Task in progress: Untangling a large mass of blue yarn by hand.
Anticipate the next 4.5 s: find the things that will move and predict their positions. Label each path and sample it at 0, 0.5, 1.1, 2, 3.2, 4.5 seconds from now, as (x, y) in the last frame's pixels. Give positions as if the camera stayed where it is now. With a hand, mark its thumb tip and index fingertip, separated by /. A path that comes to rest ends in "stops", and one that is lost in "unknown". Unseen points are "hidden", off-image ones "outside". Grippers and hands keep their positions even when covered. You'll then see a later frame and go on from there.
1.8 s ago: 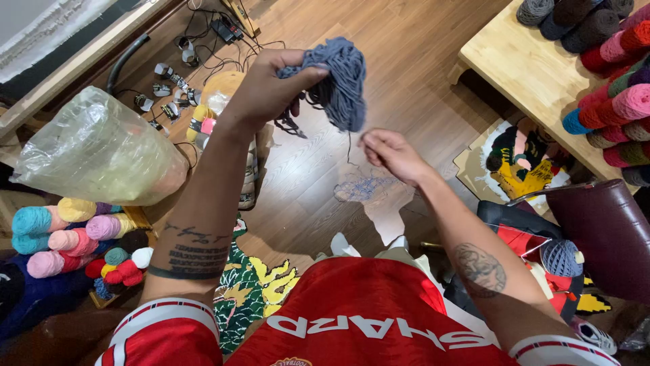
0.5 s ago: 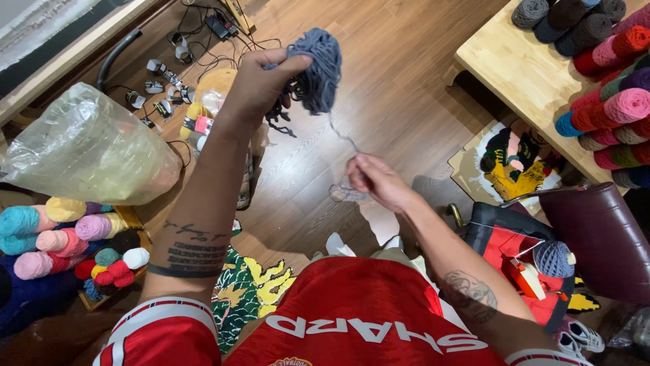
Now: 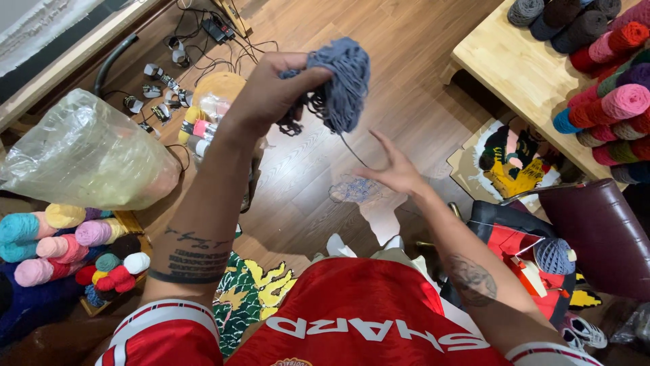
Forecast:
tangled blue yarn bundle: (337, 83) (314, 105) (322, 97) (334, 84) (301, 89) (340, 97)
left hand: (329, 72)/(335, 84) (324, 92)/(316, 107) (316, 82)/(313, 97) (312, 69)/(312, 81) (298, 74)/(296, 83) (329, 74)/(329, 89)
right hand: (356, 173)/(370, 130) (428, 116)/(422, 134) (393, 136)/(392, 164) (384, 137)/(385, 155) (421, 130)/(416, 147) (323, 163)/(317, 145)

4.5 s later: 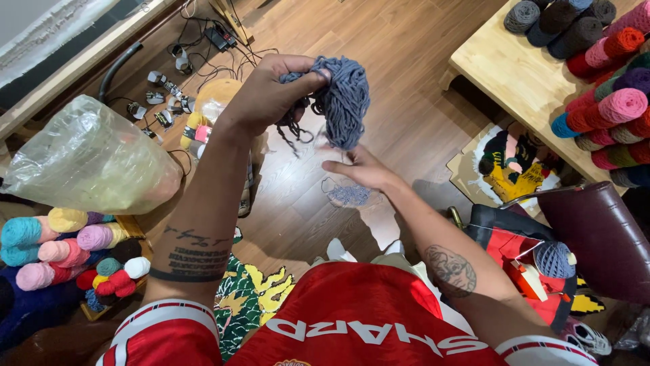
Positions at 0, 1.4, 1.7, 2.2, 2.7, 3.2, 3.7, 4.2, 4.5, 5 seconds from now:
tangled blue yarn bundle: (339, 99) (312, 83) (300, 82) (312, 96) (277, 85) (328, 80) (290, 86) (330, 80) (307, 74) (353, 75)
left hand: (329, 76)/(329, 91) (302, 63)/(307, 74) (271, 58)/(278, 66) (287, 76)/(293, 74) (263, 70)/(267, 67) (306, 59)/(309, 54) (280, 65)/(283, 62) (321, 54)/(325, 51) (297, 57)/(301, 51) (331, 54)/(337, 50)
right hand: (323, 165)/(317, 147) (345, 147)/(357, 104) (343, 160)/(342, 163) (386, 109)/(389, 98) (419, 105)/(419, 119) (348, 130)/(349, 145) (475, 114)/(469, 123) (344, 151)/(338, 151) (419, 102)/(420, 115) (367, 129)/(362, 113)

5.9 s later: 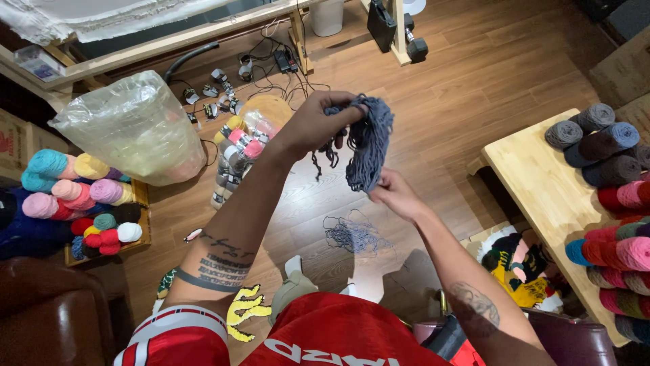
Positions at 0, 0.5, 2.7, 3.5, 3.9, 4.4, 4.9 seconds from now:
tangled blue yarn bundle: (369, 140) (343, 162) (290, 212) (287, 208) (303, 210) (306, 209) (307, 218)
left hand: (360, 112)/(368, 113) (353, 114)/(358, 122) (299, 158)/(300, 158) (299, 174)/(300, 181) (286, 177)/(288, 181) (318, 173)/(318, 176) (298, 180)/(299, 187)
right hand: (364, 190)/(368, 190) (412, 178)/(410, 186) (550, 92)/(551, 79) (423, 70)/(414, 83) unknown

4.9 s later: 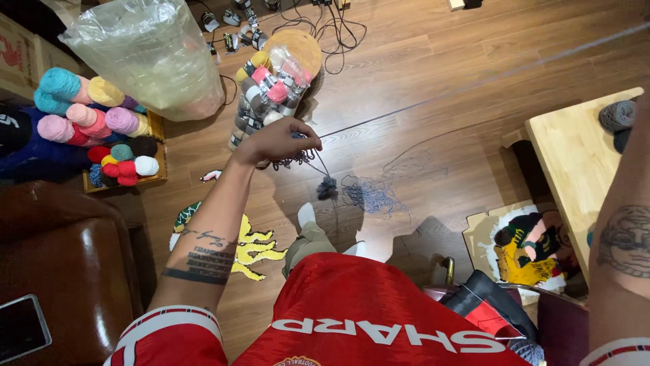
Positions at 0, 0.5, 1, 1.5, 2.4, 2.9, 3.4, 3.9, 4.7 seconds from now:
tangled blue yarn bundle: (326, 185) (325, 185) (325, 186) (326, 186) (311, 188) (312, 188) (315, 185) (309, 185) (311, 176)
left hand: (322, 144)/(322, 151) (344, 138)/(345, 145) (315, 140)/(315, 150) (344, 130)/(344, 135) (335, 135)/(337, 147) (313, 128)/(314, 140) (334, 123)/(335, 131) (312, 122)/(314, 134) (289, 124)/(292, 135)
right hand: (583, 19)/(585, 18) (355, 138)/(353, 146) (637, 47)/(627, 43) (373, 115)/(367, 125) (350, 132)/(348, 143) (600, 20)/(593, 20) (373, 101)/(368, 112) (560, 48)/(558, 51) (624, 36)/(611, 44)

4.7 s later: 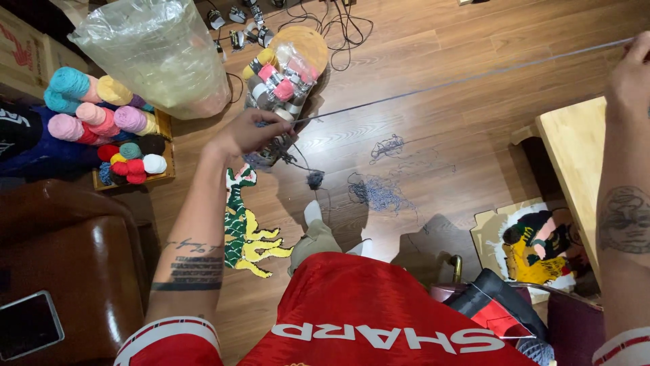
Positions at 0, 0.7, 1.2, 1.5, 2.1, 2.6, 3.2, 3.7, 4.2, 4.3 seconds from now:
tangled blue yarn bundle: (315, 177) (316, 175) (322, 180) (324, 177) (325, 177) (327, 167) (335, 160) (325, 160) (363, 156) (364, 156)
left hand: (293, 125)/(296, 136) (309, 124)/(309, 134) (319, 119)/(321, 130) (323, 120)/(323, 133) (325, 120)/(323, 131) (314, 123)/(314, 131) (333, 126)/(334, 132) (339, 137)/(339, 144) (371, 133)/(374, 130) (368, 128)/(372, 126)
right hand: (637, 33)/(623, 41) (471, 63)/(461, 76) (397, 81)/(398, 67) (383, 98)/(373, 110) (426, 74)/(432, 59) (508, 53)/(496, 61) (363, 109)/(364, 127) (544, 30)/(532, 44) (369, 143)/(372, 148) (372, 141)/(372, 152)

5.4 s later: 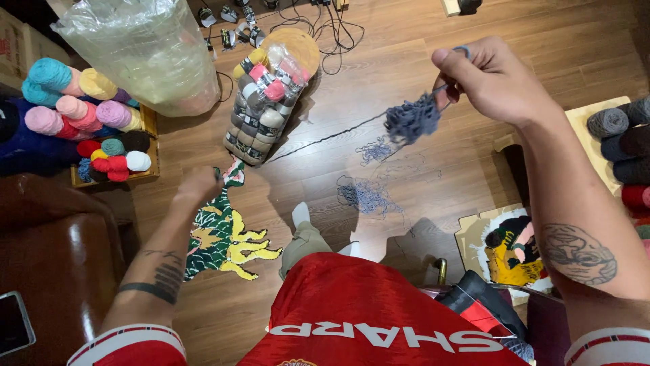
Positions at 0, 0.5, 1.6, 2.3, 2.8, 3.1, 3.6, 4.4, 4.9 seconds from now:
tangled blue yarn bundle: (410, 120) (414, 116) (441, 112) (447, 111) (432, 128) (400, 141) (427, 152) (415, 149) (415, 151)
left hand: (219, 178)/(219, 183) (239, 111)/(230, 123) (423, 184)/(418, 195) (370, 160)/(351, 128) (294, 173)/(300, 184) (327, 230)/(312, 212) (312, 213)/(310, 208) (316, 197)/(308, 200) (422, 169)/(419, 136)
right hand: (432, 52)/(436, 102) (443, 45)/(443, 100) (494, 30)/(515, 75) (517, 28)/(533, 76) (481, 62)/(477, 111) (438, 80)/(465, 117) (455, 93)/(464, 135) (456, 95)/(485, 131) (439, 100)/(473, 136)

